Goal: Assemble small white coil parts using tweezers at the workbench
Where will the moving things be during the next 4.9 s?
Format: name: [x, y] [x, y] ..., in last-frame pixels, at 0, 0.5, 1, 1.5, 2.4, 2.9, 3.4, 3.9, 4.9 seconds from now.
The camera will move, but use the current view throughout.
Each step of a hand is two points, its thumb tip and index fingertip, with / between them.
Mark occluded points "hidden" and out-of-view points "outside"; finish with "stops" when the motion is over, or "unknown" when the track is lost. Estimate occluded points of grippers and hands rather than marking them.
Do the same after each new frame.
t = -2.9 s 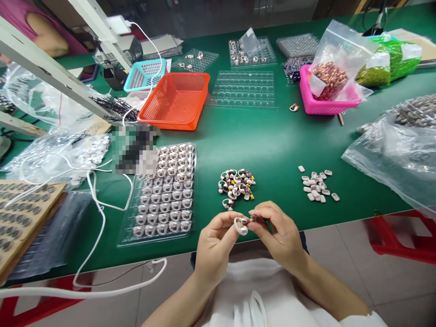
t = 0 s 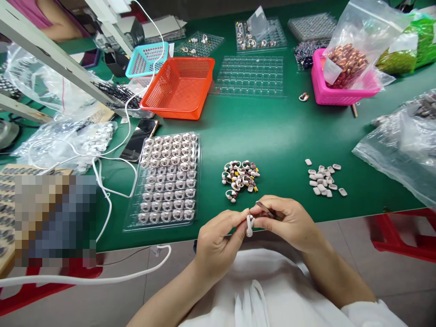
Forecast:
metal tweezers: [266, 210] [266, 210] [264, 213] [269, 224] [294, 229] [259, 218] [247, 212] [262, 195] [257, 184]
white curved earbud part: [249, 225] [252, 223] [254, 224] [253, 233] [268, 234] [250, 218] [162, 181] hidden hidden
left hand: [245, 223]/[255, 214] [242, 222]/[258, 212] [249, 223]/[258, 216] [254, 228]/[250, 214] [272, 247]/[269, 214] [257, 232]/[251, 218] [163, 180]/[172, 177] [160, 178]/[176, 170] [242, 203]/[247, 192]
right hand: [252, 221]/[253, 222] [253, 220]/[256, 222] [255, 218]/[253, 223] [254, 232]/[249, 222] [265, 241]/[259, 244] [256, 218]/[244, 211] [251, 211]/[237, 200] [265, 201]/[255, 196] [261, 187]/[252, 178]

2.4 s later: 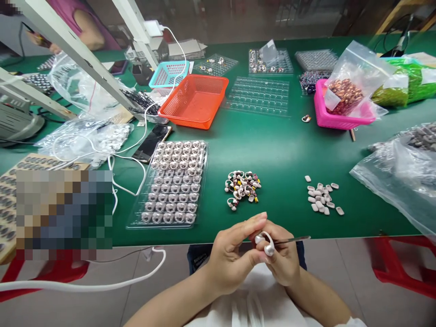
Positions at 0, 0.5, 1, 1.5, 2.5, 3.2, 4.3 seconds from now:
metal tweezers: [290, 240] [258, 226] [247, 220] [261, 206] [257, 195] [260, 198] [271, 216]
white curved earbud part: [266, 243] [249, 226] [170, 183] hidden hidden hidden hidden
white curved earbud part with yellow tab: hidden hidden hidden hidden hidden [251, 197] [255, 220]
left hand: [268, 255]/[267, 223] [256, 240]/[250, 225] [171, 182]/[179, 180] [168, 180]/[183, 174] [242, 212]/[247, 201] [250, 204]/[254, 194] [250, 223]/[256, 214]
right hand: [262, 249]/[256, 252] [255, 227]/[244, 218] [250, 220]/[238, 207] [264, 211]/[255, 206] [260, 197]/[253, 188] [264, 198]/[256, 194] [265, 217]/[261, 222]

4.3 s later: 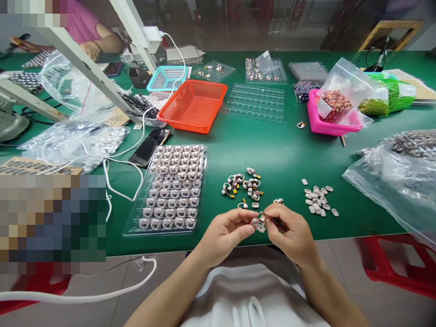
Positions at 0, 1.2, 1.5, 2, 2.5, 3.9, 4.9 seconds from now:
metal tweezers: [274, 220] [263, 220] [265, 223] [269, 230] [271, 234] [264, 226] hidden
white curved earbud part with yellow tab: [259, 223] [254, 230] [258, 234] [256, 229] [254, 226] [255, 228] [253, 230]
left hand: [255, 227]/[259, 218] [256, 230]/[253, 225] [252, 230]/[253, 227] [252, 228]/[258, 223] [251, 227]/[259, 216] [253, 234]/[260, 224] [250, 234]/[259, 224]
right hand: [268, 221]/[264, 225] [260, 228]/[257, 230] [260, 230]/[258, 233] [262, 230]/[257, 228] [260, 229]/[257, 226] [257, 232]/[256, 232] [258, 234]/[253, 233]

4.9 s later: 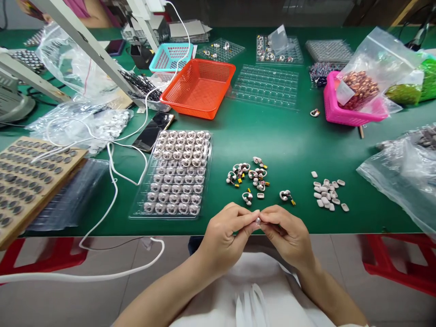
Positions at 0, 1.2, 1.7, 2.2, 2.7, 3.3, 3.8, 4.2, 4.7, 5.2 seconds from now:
metal tweezers: hidden [272, 222] [279, 228] [273, 226] [268, 223] [267, 221] [269, 218] [270, 215] [272, 223] [268, 221]
white curved earbud part with yellow tab: [258, 221] [260, 227] [261, 230] [258, 230] [255, 223] [254, 219] [255, 222] [253, 221] [252, 221] [248, 217]
left hand: [255, 224]/[265, 215] [256, 232]/[252, 226] [256, 230]/[251, 224] [264, 231]/[261, 228] [263, 221]/[259, 215] [261, 220]/[258, 212] [250, 222]/[259, 216] [250, 220]/[258, 213] [252, 219]/[256, 210] [250, 216]/[251, 207]

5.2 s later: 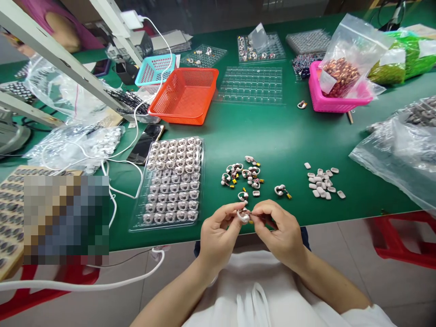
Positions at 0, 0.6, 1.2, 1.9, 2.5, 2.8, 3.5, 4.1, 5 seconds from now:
metal tweezers: [262, 217] [256, 217] [253, 219] [256, 215] [251, 207] [250, 205] [248, 202] [257, 214] [250, 229]
left hand: [245, 215]/[245, 206] [250, 215]/[248, 211] [248, 220]/[244, 210] [246, 217]/[255, 215] [242, 219]/[247, 216] [237, 218]/[243, 214] [242, 216]/[246, 214] [241, 215]/[241, 211] [243, 220]/[241, 217]
right hand: [255, 216]/[253, 218] [253, 221]/[247, 219] [248, 222]/[243, 223] [249, 219]/[252, 224] [247, 214]/[250, 219] [246, 212]/[249, 217] [246, 212]/[248, 216] [251, 216]/[243, 215] [250, 224]/[242, 226]

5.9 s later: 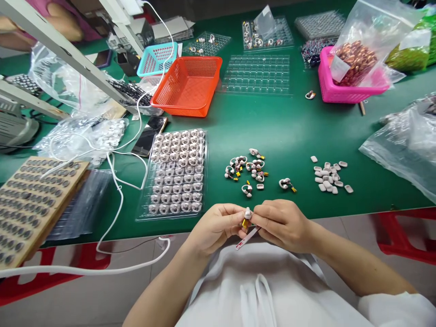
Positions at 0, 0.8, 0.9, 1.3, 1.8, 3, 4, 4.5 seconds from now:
metal tweezers: [248, 237] [304, 204] [307, 199] [298, 216] [293, 216] [303, 203] [268, 201] [271, 199]
left hand: [251, 214]/[251, 221] [252, 207]/[253, 207] [250, 205]/[251, 204] [246, 209]/[248, 204] [245, 210]/[249, 204] [242, 208]/[249, 208] [249, 209]/[254, 201] [252, 213]/[262, 203]
right hand: [259, 225]/[248, 223] [287, 203]/[272, 196] [295, 200]/[276, 193] [289, 222]/[281, 211] [277, 220]/[272, 211] [286, 204]/[273, 209] [252, 208]/[255, 211] [254, 210]/[258, 211]

